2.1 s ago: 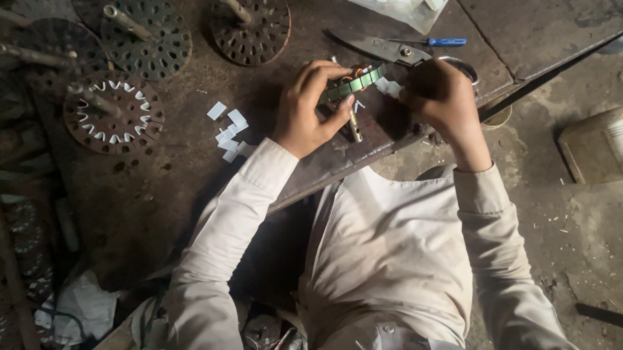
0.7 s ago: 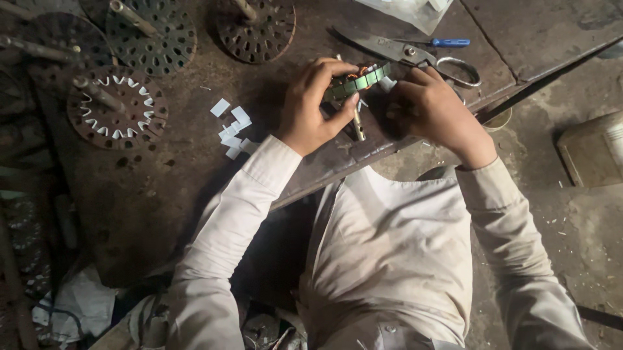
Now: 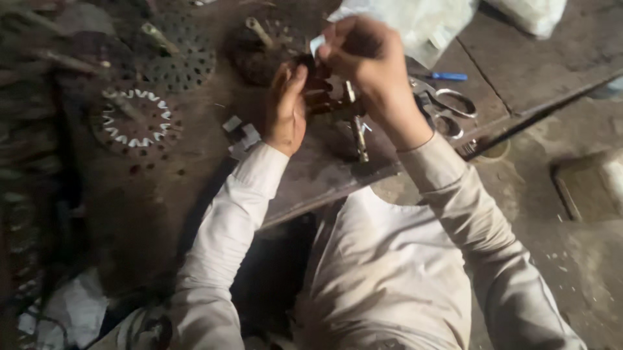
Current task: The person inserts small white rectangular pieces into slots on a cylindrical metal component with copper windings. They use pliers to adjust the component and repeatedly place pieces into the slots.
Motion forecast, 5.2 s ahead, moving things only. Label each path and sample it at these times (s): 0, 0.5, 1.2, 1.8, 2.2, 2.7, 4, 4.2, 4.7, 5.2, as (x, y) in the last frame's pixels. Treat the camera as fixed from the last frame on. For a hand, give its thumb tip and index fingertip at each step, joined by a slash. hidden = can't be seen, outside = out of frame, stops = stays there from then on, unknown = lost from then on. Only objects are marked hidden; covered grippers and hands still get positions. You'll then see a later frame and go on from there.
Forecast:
green-rimmed stator with copper windings and shaft: (350, 111) (350, 111) (350, 111) (350, 111) (350, 111) (350, 111) (350, 111) (350, 111) (370, 106) (371, 103)
small white insulation piece: (317, 45) (311, 61) (311, 69) (302, 61) (306, 61) (308, 60) (310, 65) (321, 69) (347, 98) (372, 125)
left hand: (300, 74)/(311, 61) (299, 75)/(299, 58) (306, 75)/(305, 66) (298, 73)/(291, 51) (299, 70)/(294, 58) (301, 74)/(299, 55) (307, 78)/(304, 68) (324, 91)/(316, 71) (362, 129)/(361, 103) (363, 129)/(362, 105)
right hand: (318, 47)/(325, 36) (313, 62)/(323, 59) (319, 73)/(322, 70) (314, 68)/(315, 57) (312, 67)/(324, 64) (315, 64)/(320, 58) (328, 80)/(324, 60) (335, 66)/(334, 59) (400, 132)/(408, 125) (374, 129)/(384, 127)

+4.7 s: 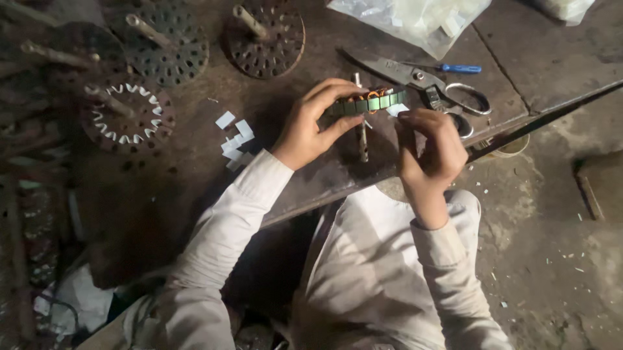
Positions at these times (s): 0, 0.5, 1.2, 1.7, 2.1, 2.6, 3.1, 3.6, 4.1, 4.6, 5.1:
small white insulation piece: (344, 86) (372, 118) (368, 120) (371, 117) (371, 118) (370, 121) (370, 121) (379, 117) (370, 119) (368, 117) hidden
left hand: (361, 121)/(360, 92) (362, 122)/(361, 95) (358, 124)/(358, 99) (355, 125)/(361, 94) (354, 125)/(360, 94) (355, 127)/(360, 97) (352, 131)/(357, 97) (351, 134)/(366, 116) (351, 130)/(362, 120) (357, 130)/(359, 123) (351, 131)/(345, 130)
right hand: (403, 126)/(412, 120) (374, 122)/(384, 122) (370, 128)/(383, 125) (370, 126)/(376, 121) (380, 128)/(381, 118) (374, 129)/(377, 124) (374, 125)/(379, 126) (396, 135)/(397, 122) (371, 129)/(379, 119) (368, 124)/(370, 119) (371, 122)/(373, 124)

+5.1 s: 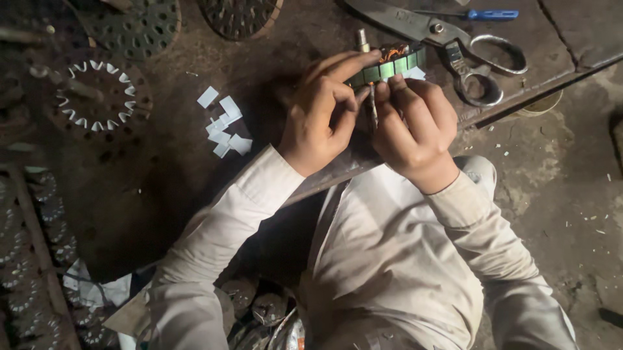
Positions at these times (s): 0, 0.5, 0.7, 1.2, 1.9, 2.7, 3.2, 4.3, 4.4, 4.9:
green-rimmed stator with copper windings and shaft: (380, 68) (375, 68) (374, 64) (360, 73) (352, 82) (355, 85) (353, 83) (351, 86) (353, 85) (354, 79)
left hand: (355, 96)/(348, 97) (356, 90)/(371, 53) (359, 111)/(365, 60) (365, 94)/(354, 53) (361, 109)/(348, 67) (371, 118)/(347, 72) (368, 115)/(343, 67) (354, 108)/(346, 72) (355, 106)/(345, 73) (356, 94)/(346, 62)
right hand: (381, 84)/(383, 88) (370, 95)/(373, 93) (370, 98)/(373, 85) (358, 106)/(388, 40) (359, 110)/(383, 64) (354, 123)/(389, 65) (347, 127)/(381, 62) (357, 104)/(376, 63) (360, 102)/(381, 61) (517, 35)/outside

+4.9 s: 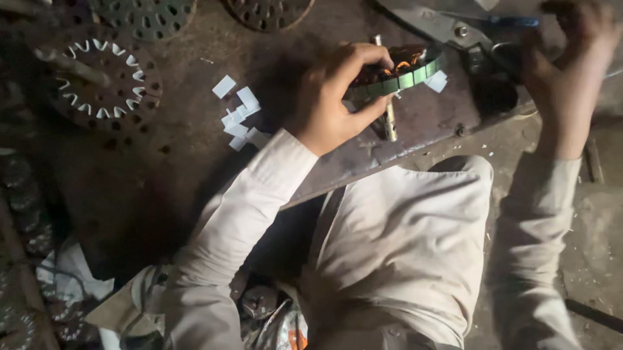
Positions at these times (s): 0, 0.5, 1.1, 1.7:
blue-handled screwdriver: (501, 20) (536, 16) (536, 125) (431, 103)
left hand: (387, 95)/(385, 62) (394, 95)/(397, 57) (395, 99)/(397, 62) (393, 93)/(392, 54)
right hand: (534, 49)/(550, 14) (522, 31)/(536, 18) outside (473, 94)/(464, 107)

